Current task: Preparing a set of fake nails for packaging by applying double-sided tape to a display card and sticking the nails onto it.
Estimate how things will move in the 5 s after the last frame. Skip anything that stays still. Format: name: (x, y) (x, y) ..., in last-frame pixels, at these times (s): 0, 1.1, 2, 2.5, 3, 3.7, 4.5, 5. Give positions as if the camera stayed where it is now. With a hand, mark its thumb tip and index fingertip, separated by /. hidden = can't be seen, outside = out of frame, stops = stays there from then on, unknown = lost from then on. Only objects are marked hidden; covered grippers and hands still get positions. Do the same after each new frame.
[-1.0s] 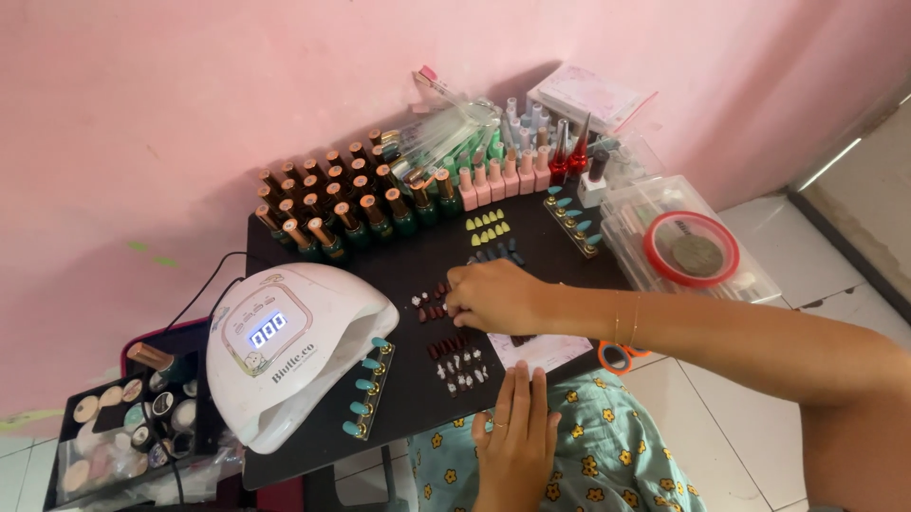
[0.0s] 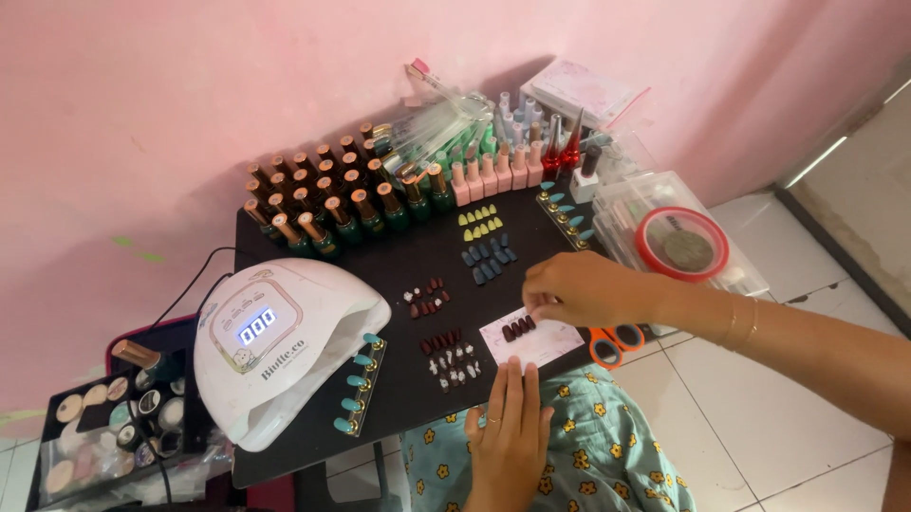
dark red fake nail: (424, 347) (424, 347) (424, 347) (417, 346) (477, 343) (553, 338) stops
right hand: (531, 316)/(538, 319) (536, 320)/(543, 318) (437, 333)/(432, 323) (422, 341)/(427, 342) (516, 355)/(509, 355) (548, 331)/(556, 334) stops

